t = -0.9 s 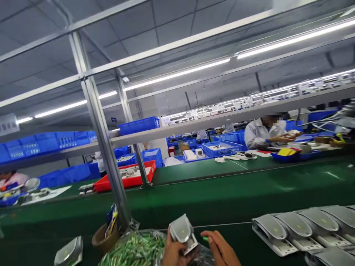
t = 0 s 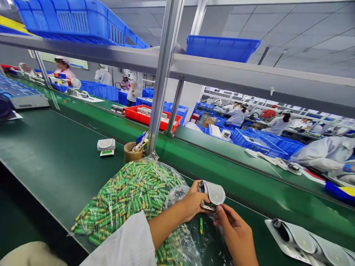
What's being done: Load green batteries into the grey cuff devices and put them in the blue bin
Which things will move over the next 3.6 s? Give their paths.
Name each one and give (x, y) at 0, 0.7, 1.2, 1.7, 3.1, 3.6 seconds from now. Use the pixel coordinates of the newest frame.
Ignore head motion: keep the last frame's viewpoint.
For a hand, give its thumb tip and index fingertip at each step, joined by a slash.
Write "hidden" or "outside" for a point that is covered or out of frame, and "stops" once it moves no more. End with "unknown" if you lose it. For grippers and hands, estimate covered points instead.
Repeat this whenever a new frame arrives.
grey cuff device: (212, 195) (208, 192) (204, 185) (205, 186) (216, 193) (211, 192)
green battery: (210, 207) (205, 203) (203, 195) (203, 196) hidden hidden
left hand: (208, 202)/(207, 184) (202, 197)/(202, 183) (200, 192)/(197, 177) (201, 193)/(199, 176) (216, 206)/(211, 183) (210, 202)/(208, 181)
right hand: (217, 205)/(215, 204) (210, 211)/(209, 206) (201, 222)/(200, 213) (206, 220)/(196, 215) (221, 207)/(219, 206) (226, 202)/(222, 198)

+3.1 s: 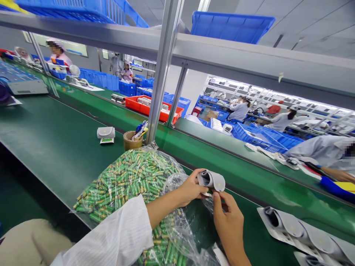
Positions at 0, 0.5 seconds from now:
left hand: (211, 192)/(207, 172) (205, 189)/(204, 169)
right hand: (216, 193)/(214, 193) (220, 189)/(217, 186)

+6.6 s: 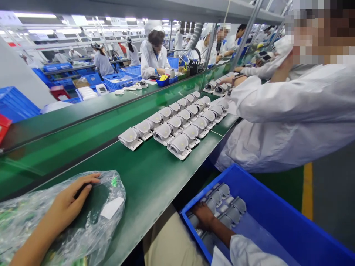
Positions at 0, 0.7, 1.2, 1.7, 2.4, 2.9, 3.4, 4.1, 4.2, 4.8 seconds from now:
grey cuff device: (130, 138) (130, 138) (130, 138) (130, 138) (130, 138) (118, 140) outside outside (8, 219) outside
green battery: hidden hidden hidden hidden hidden hidden hidden (36, 215) (35, 213) (48, 202)
left hand: (91, 182)/(97, 179) (96, 180)/(98, 178) (88, 186)/(95, 184) (36, 202)/(44, 199) (93, 167)/(87, 156) (121, 143)/(113, 142) (10, 221)/(19, 202) (2, 241)/outside (6, 245)/(5, 213) outside/(3, 214)

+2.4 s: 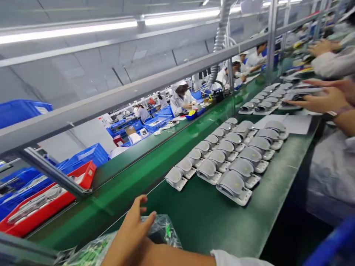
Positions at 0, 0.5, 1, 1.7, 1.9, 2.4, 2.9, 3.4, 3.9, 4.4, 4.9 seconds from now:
grey cuff device: (176, 178) (172, 180) (101, 255) (103, 251) (110, 251) (104, 256) (115, 263) outside outside outside outside
green battery: hidden hidden hidden (123, 254) (123, 251) (129, 242) outside outside outside outside outside
left hand: (157, 209)/(150, 197) (174, 184)/(167, 182) (109, 254)/(111, 236) outside/(101, 246) outside/(104, 244) (93, 262)/(105, 245) (110, 253)/(119, 240) unknown

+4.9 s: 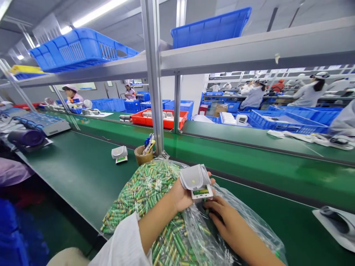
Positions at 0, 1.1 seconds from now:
grey cuff device: (196, 181) (207, 181)
left hand: (194, 170)/(206, 170) (207, 181)/(206, 170)
right hand: (210, 209)/(201, 208) (207, 201)/(207, 197)

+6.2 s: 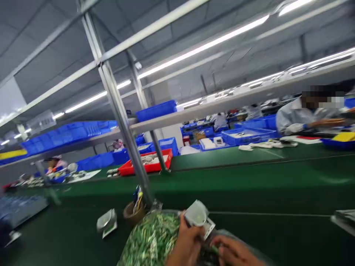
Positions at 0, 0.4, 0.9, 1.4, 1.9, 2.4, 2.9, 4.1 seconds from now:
grey cuff device: (199, 218) (199, 213) (202, 218) (209, 228) (211, 232) (212, 231) hidden (205, 223)
green battery: (215, 249) (218, 236) (223, 232) (220, 237) (217, 242) (214, 247) hidden hidden
left hand: (205, 226)/(192, 209) (190, 207)/(190, 205) (196, 211)/(192, 208) (205, 221)/(200, 215) (206, 221)/(201, 217) (201, 215)/(203, 217) unknown
right hand: (211, 240)/(208, 252) (215, 234)/(212, 231) (218, 228)/(222, 223) (220, 242)/(225, 241) (220, 242)/(225, 241) (218, 252)/(223, 249) (215, 255)/(209, 248) (210, 244)/(217, 232)

